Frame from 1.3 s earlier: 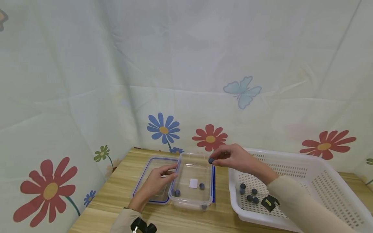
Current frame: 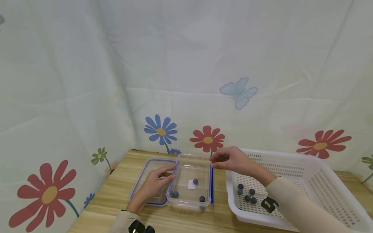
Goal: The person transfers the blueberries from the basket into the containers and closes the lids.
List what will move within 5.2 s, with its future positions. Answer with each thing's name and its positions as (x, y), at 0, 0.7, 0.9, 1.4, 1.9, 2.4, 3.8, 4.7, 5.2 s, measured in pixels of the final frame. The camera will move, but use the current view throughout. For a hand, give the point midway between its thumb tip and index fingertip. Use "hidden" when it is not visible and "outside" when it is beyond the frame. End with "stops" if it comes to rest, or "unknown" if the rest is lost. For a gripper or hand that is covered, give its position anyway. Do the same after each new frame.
blueberry: (252, 192) (252, 192) (252, 192) (252, 192) (252, 192) (252, 192) (252, 190) (243, 173) (237, 166)
right hand: (207, 163) (225, 161) (229, 162) (240, 166) (243, 172) (244, 179) (246, 188) (237, 173) (232, 166)

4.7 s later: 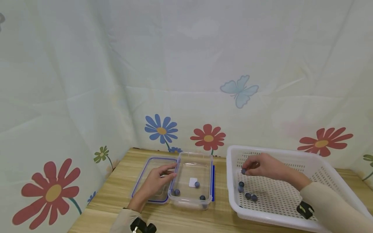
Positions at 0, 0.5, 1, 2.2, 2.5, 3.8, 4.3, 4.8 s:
blueberry: (244, 172) (238, 164) (228, 161) (202, 168) (197, 181) stops
right hand: (238, 171) (232, 164) (223, 161) (199, 167) (199, 167) (230, 162) (238, 168) (244, 180)

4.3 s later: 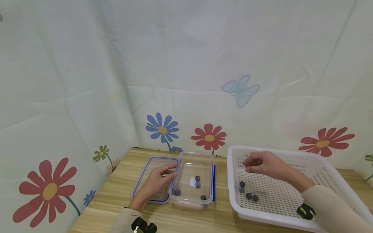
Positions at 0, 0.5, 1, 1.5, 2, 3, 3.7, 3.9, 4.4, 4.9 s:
blueberry: (255, 198) (255, 198) (255, 198) (255, 198) (255, 198) (247, 176) (237, 162) (232, 160) (215, 163) (206, 168)
right hand: (239, 168) (245, 180) (248, 188) (249, 193) (249, 195) (242, 175) (233, 162) (228, 160) (212, 161) (202, 167)

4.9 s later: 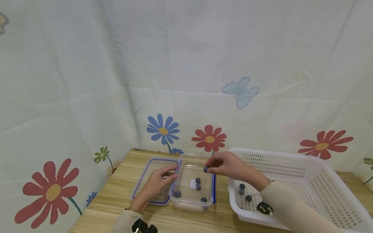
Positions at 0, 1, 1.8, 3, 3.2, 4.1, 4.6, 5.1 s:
blueberry: (206, 169) (190, 191) stops
blueberry: (242, 186) (242, 186) (242, 186) (242, 186) (242, 186) (242, 186) (242, 186) (240, 178)
right hand: (203, 169) (202, 169) (217, 165) (238, 173) (239, 175) (237, 182) (236, 184) (235, 177)

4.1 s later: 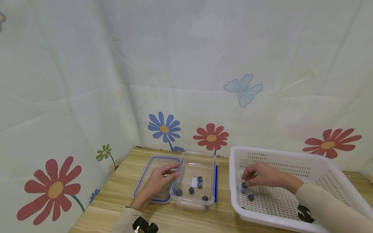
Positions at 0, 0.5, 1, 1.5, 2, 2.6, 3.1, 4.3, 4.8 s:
blueberry: (244, 185) (244, 185) (243, 177) (243, 166) (233, 163) (215, 162) (211, 169) (205, 179) (205, 179)
right hand: (239, 181) (238, 184) (237, 177) (238, 166) (228, 162) (213, 161) (207, 168) (207, 167) (217, 161)

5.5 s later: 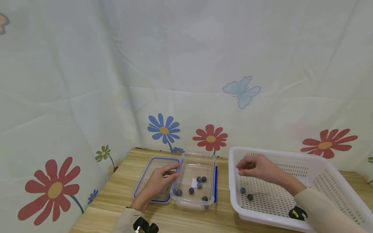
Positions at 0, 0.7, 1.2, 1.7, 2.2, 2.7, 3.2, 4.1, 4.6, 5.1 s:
blueberry: (243, 190) (243, 190) (242, 190) (242, 190) (241, 181) (241, 171) (238, 163) (215, 164) (209, 169) (206, 194)
right hand: (232, 170) (235, 180) (237, 187) (237, 188) (236, 180) (236, 171) (234, 163) (212, 163) (205, 168) (206, 168)

